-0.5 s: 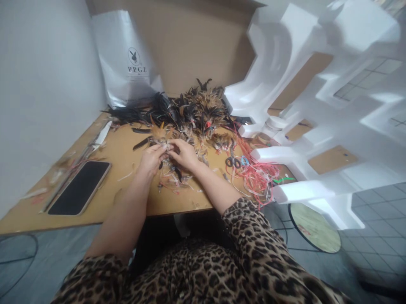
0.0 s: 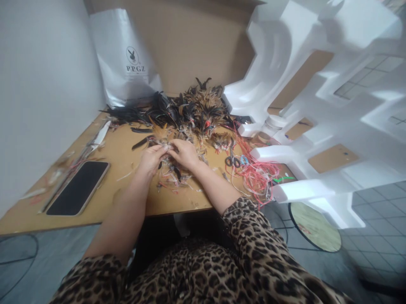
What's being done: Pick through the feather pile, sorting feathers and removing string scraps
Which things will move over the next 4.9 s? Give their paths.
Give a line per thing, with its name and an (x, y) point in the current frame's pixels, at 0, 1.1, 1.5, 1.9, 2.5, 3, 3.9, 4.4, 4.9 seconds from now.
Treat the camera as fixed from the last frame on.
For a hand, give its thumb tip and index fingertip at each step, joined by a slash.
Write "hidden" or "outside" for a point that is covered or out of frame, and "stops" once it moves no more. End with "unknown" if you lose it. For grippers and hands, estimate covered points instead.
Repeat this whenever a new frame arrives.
bunch of orange-brown feathers: (163, 139) (167, 137) (167, 136) (156, 133) (156, 131) (156, 132) (162, 136) (158, 135) (156, 134)
left hand: (169, 148)/(170, 147) (172, 150)/(172, 150) (171, 150)/(171, 150) (162, 144)/(163, 145) (162, 143)/(161, 144) (162, 143)/(161, 145) (169, 147)/(170, 146) (163, 145)/(164, 144) (161, 144)/(162, 143)
right hand: (167, 151)/(169, 144) (169, 144)/(171, 146) (168, 144)/(171, 147) (171, 150)/(170, 150) (201, 174)/(199, 176) (196, 174)/(193, 176) (173, 150)/(175, 152) (171, 151)/(170, 146) (176, 147)/(177, 149)

